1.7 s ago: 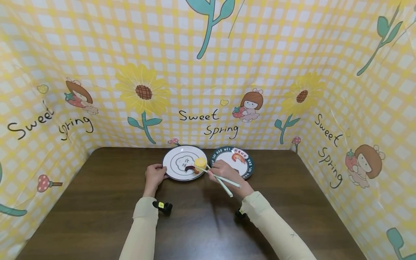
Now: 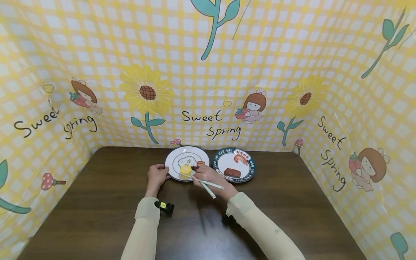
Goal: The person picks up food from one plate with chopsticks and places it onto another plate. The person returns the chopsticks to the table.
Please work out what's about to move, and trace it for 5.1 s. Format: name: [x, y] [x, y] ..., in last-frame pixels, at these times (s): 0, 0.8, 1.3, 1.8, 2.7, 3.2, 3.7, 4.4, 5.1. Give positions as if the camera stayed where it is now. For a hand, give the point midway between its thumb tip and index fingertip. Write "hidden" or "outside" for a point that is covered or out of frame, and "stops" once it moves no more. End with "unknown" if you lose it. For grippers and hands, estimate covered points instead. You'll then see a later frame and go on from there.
pale green chopsticks: [203, 183] [200, 181] [200, 180] [201, 180] [229, 175] [249, 171] [258, 167] [257, 164] [253, 168]
right hand: [187, 179] [185, 177] [185, 176] [185, 176] [213, 172] [234, 168] [245, 166] [242, 163] [240, 164]

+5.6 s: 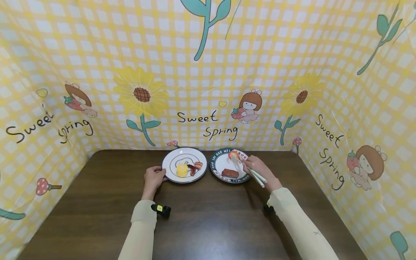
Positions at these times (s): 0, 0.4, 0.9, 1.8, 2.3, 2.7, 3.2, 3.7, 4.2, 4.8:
pale green chopsticks: [249, 170] [248, 171] [245, 172] [235, 172] [227, 169] [222, 169] [215, 167] [210, 167] [210, 168] [223, 164]
orange and white shrimp: [232, 155] [231, 155] [226, 154] [214, 154] [207, 153] [202, 154] [196, 155] [193, 158] stops
right hand: [236, 163] [234, 163] [229, 163] [219, 162] [211, 161] [206, 161] [200, 161] [196, 162] [195, 163] [204, 160]

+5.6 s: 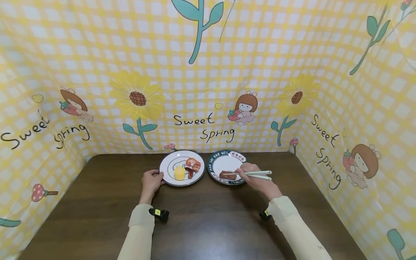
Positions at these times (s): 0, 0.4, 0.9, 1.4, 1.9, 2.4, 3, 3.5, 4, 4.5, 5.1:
pale green chopsticks: [248, 174] [248, 176] [246, 174] [244, 171] [241, 177] [240, 178] [238, 178] [237, 177] [235, 176] [231, 174] [225, 173]
brown rectangular meat piece: [228, 176] [227, 174] [227, 171] [227, 169] [226, 163] [224, 162] [222, 161] [222, 161] [218, 159] [213, 158] [207, 158]
right hand: [231, 171] [232, 176] [231, 172] [230, 171] [228, 172] [225, 170] [223, 170] [222, 169] [219, 169] [216, 168] [210, 169]

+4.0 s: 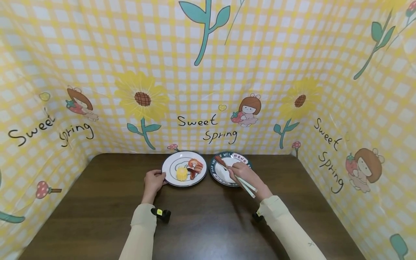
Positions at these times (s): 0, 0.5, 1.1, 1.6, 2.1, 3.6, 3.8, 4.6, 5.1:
pale green chopsticks: [237, 178] [233, 176] [227, 174] [224, 174] [219, 173] [202, 172] [201, 170] [197, 166] [198, 167]
brown rectangular meat piece: [220, 160] [216, 159] [210, 159] [206, 159] [202, 159] [185, 160] [184, 159] [183, 161] [182, 162]
right hand: [221, 170] [218, 169] [213, 170] [209, 170] [204, 168] [186, 168] [186, 168] [182, 164] [185, 166]

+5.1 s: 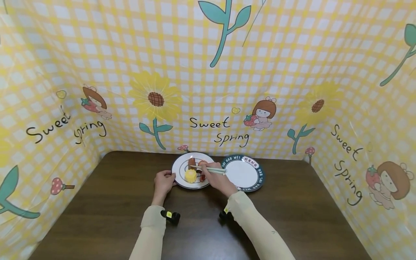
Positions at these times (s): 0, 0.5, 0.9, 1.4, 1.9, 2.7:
pale green chopsticks: [208, 169] [211, 171] [215, 171] [232, 169] [258, 167] [282, 153]
right hand: [195, 168] [198, 172] [200, 170] [209, 162] [237, 156] [271, 163]

